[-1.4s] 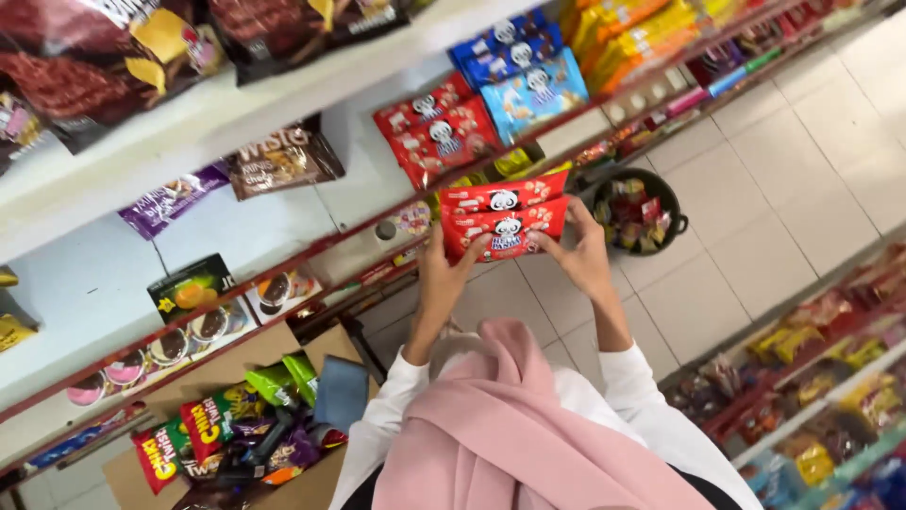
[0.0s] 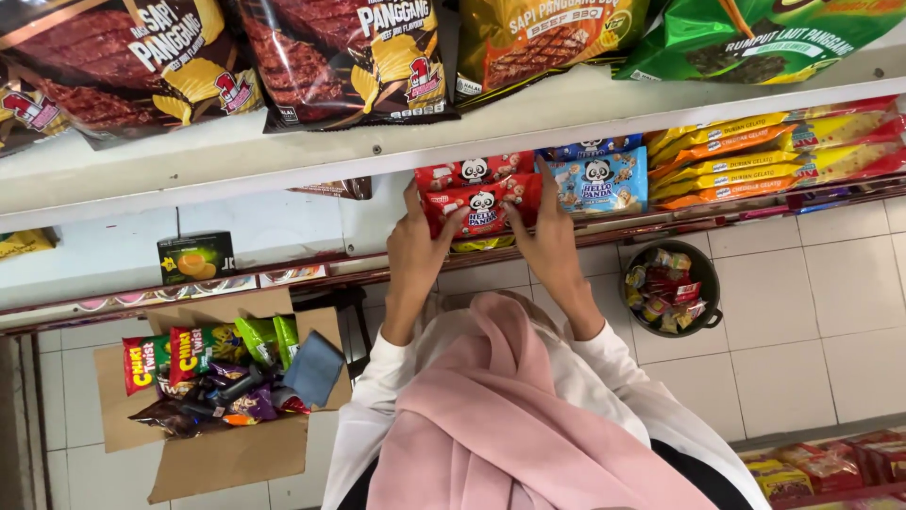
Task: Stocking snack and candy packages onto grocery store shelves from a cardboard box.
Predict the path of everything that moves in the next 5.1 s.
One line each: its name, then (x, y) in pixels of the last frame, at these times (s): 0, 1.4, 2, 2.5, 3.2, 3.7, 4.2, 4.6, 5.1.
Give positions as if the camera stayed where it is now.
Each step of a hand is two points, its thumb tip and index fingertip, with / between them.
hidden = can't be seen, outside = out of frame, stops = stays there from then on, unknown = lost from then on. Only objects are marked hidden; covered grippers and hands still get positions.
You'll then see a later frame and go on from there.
red Hello Panda snack packs: (481, 204) (476, 188) (475, 184) (477, 180) (453, 206) stops
open cardboard box of snacks: (222, 380) (222, 380) (222, 380) (222, 380) (222, 380) (222, 380) (254, 420) (233, 424) (229, 415)
left hand: (466, 207)/(421, 182) (459, 181)/(425, 147) (448, 157)/(423, 131) (470, 187)/(422, 150) (423, 277)/(394, 254) outside (278, 498)/outside (266, 503)/outside (262, 467)/(244, 478)
right hand: (506, 206)/(546, 157) (475, 187)/(479, 153) (480, 191)/(487, 152) (493, 201)/(493, 172) (466, 246)/(460, 238) (282, 405)/(271, 397) (280, 346)/(287, 332) (254, 359)/(266, 348) (246, 364)/(238, 352)

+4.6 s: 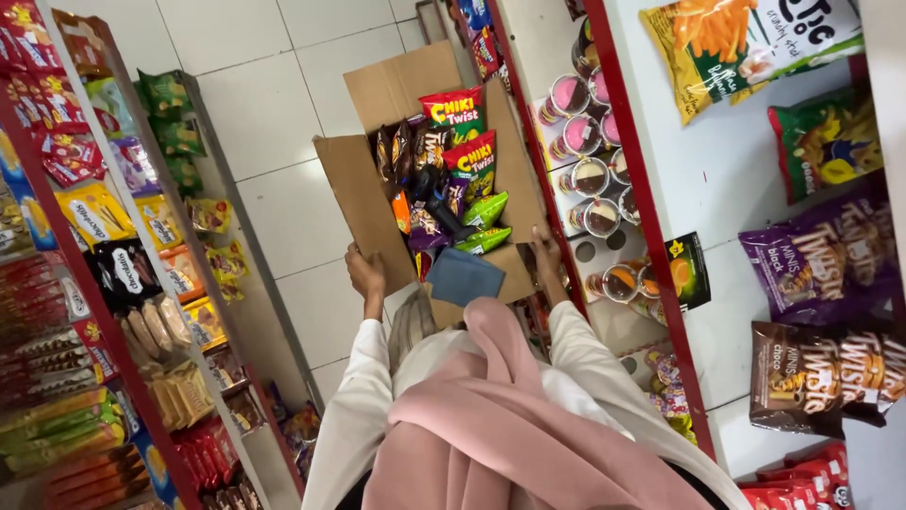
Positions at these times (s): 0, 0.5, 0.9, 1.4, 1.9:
open cardboard box of snacks: (443, 191) (453, 186) (460, 174) (468, 152) (461, 83)
left hand: (377, 253)/(356, 242) (419, 246)/(402, 226) (460, 256)/(422, 215) (461, 233)/(428, 191) (448, 163)/(418, 129)
right hand: (535, 228)/(536, 229) (531, 221)/(540, 208) (534, 211)/(544, 196) (538, 199)/(544, 184) (524, 120)/(523, 103)

